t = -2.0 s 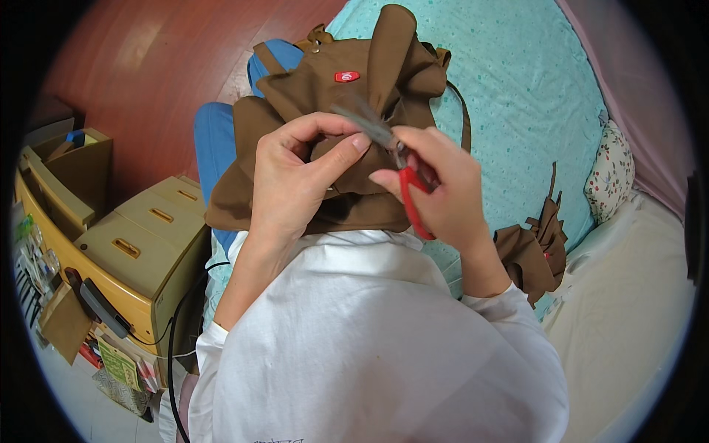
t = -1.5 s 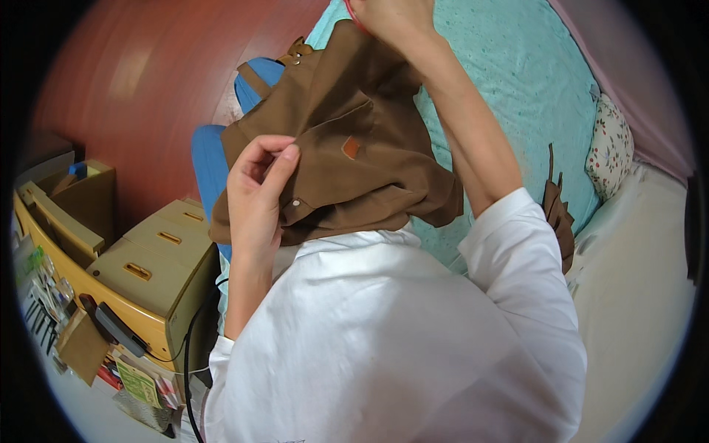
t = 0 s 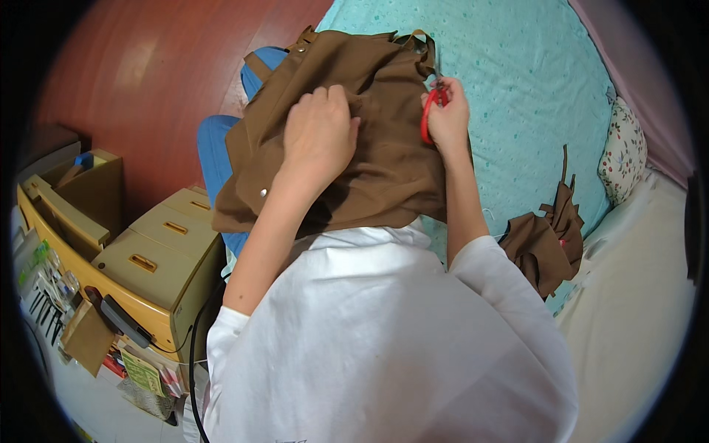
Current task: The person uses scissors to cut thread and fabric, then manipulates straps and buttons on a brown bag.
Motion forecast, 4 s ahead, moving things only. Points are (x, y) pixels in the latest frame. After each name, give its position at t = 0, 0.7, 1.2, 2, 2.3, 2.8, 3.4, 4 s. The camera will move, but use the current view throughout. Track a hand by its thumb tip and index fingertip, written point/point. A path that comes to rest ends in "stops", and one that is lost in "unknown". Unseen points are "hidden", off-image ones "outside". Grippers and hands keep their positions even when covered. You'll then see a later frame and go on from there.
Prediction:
brown fabric bag with straps: (354, 144) (354, 136) (339, 137) (333, 138) stops
red-handled scissors: (435, 97) (454, 117) (430, 132) (430, 129) (430, 129) (426, 129) (430, 125) (417, 158)
left hand: (349, 117)/(339, 102) (375, 117)/(380, 115) (383, 140)/(374, 144) (374, 138)/(371, 126) (372, 133)/(375, 121) (372, 131)/(365, 127) (380, 144)/(378, 131) (379, 142)/(380, 134)
right hand: (425, 94)/(434, 82) (422, 112)/(437, 89) (396, 138)/(408, 103) (395, 135)/(409, 105) (395, 135)/(411, 103) (392, 136)/(409, 104) (401, 135)/(405, 106) (415, 168)/(417, 139)

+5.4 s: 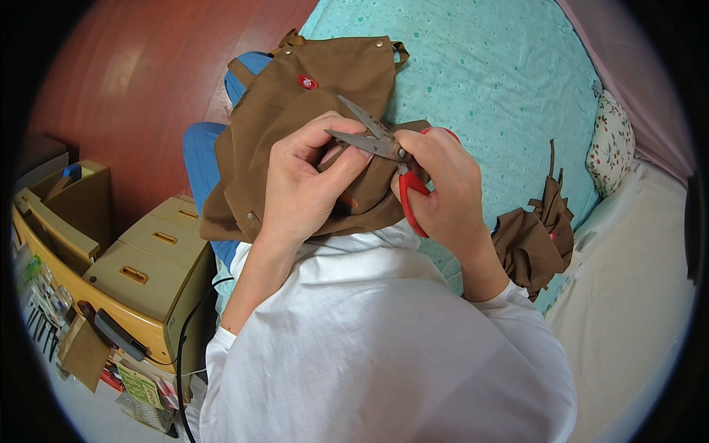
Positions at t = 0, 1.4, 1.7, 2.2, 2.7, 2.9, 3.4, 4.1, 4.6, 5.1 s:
brown fabric bag with straps: (321, 144) (314, 146) (284, 151) (290, 156) (314, 165) (315, 163) (315, 163) (301, 160) (313, 149) (314, 151)
red-handled scissors: (404, 162) (444, 85) (406, 76) (378, 154) (390, 171) (389, 171) (398, 168) (397, 125) (418, 96) (365, 157)
left hand: (368, 145)/(369, 139) (363, 138)/(362, 131) (415, 187)/(427, 167) (411, 247)/(414, 240) (283, 135)/(263, 145) (246, 127)/(243, 133) (235, 120)/(239, 116) (179, 134)/(192, 128) (282, 144)/(280, 122) (292, 170)/(291, 171)
right hand: (403, 173)/(400, 144) (412, 101)/(403, 77) (373, 72)/(381, 61) (362, 166)/(365, 148) (384, 177)/(383, 165) (383, 178)/(382, 166) (383, 173)/(399, 162) (382, 121)/(391, 107) (399, 89)/(416, 73) (349, 168)/(360, 156)

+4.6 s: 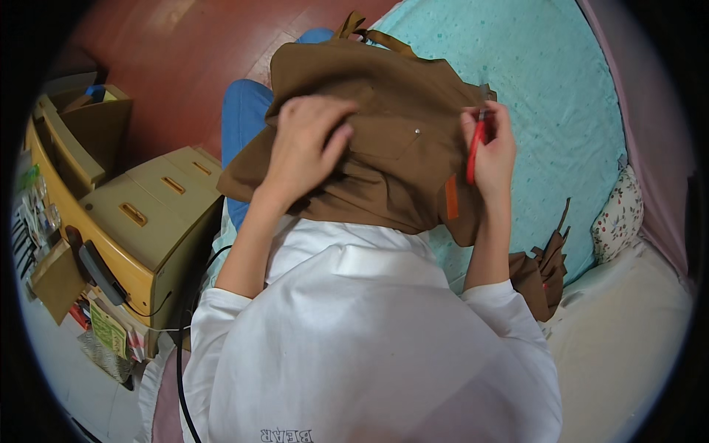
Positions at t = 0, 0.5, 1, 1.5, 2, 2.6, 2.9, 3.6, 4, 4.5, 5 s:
red-handled scissors: (480, 127) (411, 166) (421, 145) (398, 121) (437, 118) (436, 123) (430, 125) (438, 122) (448, 152) (425, 176) (464, 204)
left hand: (344, 129)/(349, 107) (340, 157)/(338, 158) (366, 117)/(348, 124) (355, 128)/(355, 120) (363, 125)/(368, 113) (371, 131)/(368, 124) (379, 152)/(374, 136) (368, 150)/(369, 129) (313, 136)/(310, 116) (306, 143)/(303, 124) (334, 202)/(336, 185)
right hand: (466, 115)/(483, 106) (394, 172)/(406, 163) (406, 143)/(414, 134) (379, 125)/(394, 107) (412, 118)/(426, 100) (409, 125)/(422, 104) (399, 128)/(407, 111) (406, 123)/(419, 105) (429, 154)/(436, 143) (402, 197)/(417, 171) (431, 212)/(448, 182)

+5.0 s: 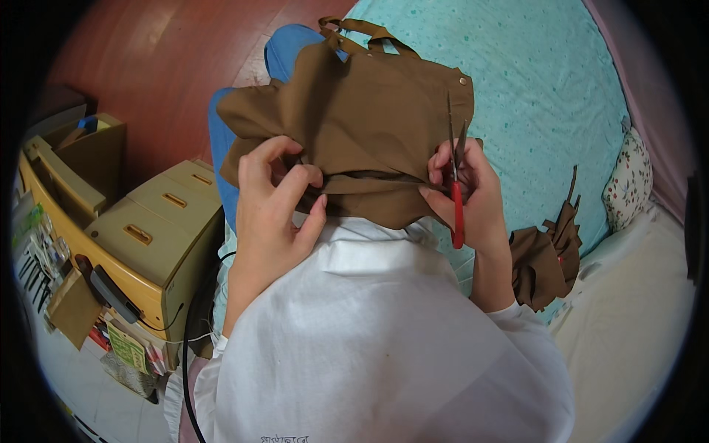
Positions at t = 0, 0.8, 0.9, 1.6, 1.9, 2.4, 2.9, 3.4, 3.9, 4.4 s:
brown fabric bag with straps: (352, 135) (352, 130) (356, 129) (357, 128) (362, 128) (361, 139) (358, 146) (361, 145) (340, 132) (336, 134)
red-handled scissors: (456, 183) (504, 144) (501, 144) (501, 141) (500, 135) (415, 130) (388, 135) (485, 94) (523, 99) (520, 113)
left hand: (316, 198)/(314, 180) (263, 141)/(242, 125) (273, 139)/(252, 126) (262, 137)/(254, 126) (297, 104)/(283, 101) (329, 108)/(337, 106) (326, 111)/(335, 107) (305, 111)/(314, 106) (219, 108)/(225, 103) (206, 138)/(209, 129)
right hand: (422, 195)/(435, 161) (487, 143)/(493, 129) (486, 143)/(491, 131) (486, 139)/(491, 128) (485, 133)/(491, 124) (385, 129)/(399, 102) (364, 136)/(379, 110) (450, 84)/(469, 69) (517, 99)/(535, 96) (485, 128)/(473, 143)

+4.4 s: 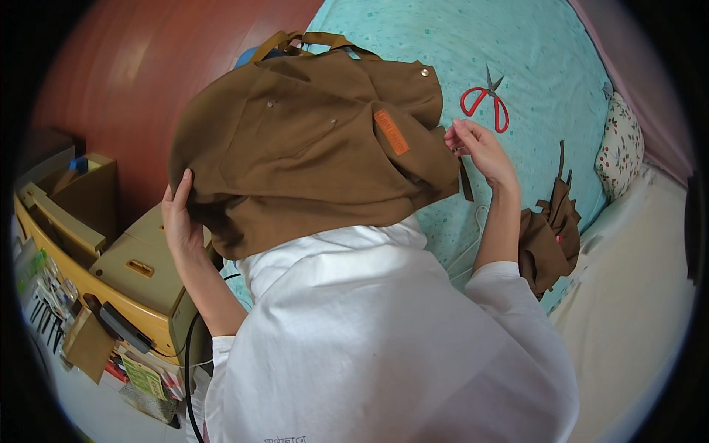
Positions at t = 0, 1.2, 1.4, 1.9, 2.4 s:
brown fabric bag with straps: (310, 150) (314, 141) (324, 134) (326, 140) (321, 174)
left hand: (188, 173)/(190, 163) (171, 200)/(174, 193) (174, 198)/(176, 193) (189, 196)/(189, 195) (289, 121)/(291, 120)
right hand: (455, 120)/(447, 136) (448, 75)/(441, 70) (474, 73)/(465, 63) (491, 96)/(469, 54) (445, 211)/(432, 211)

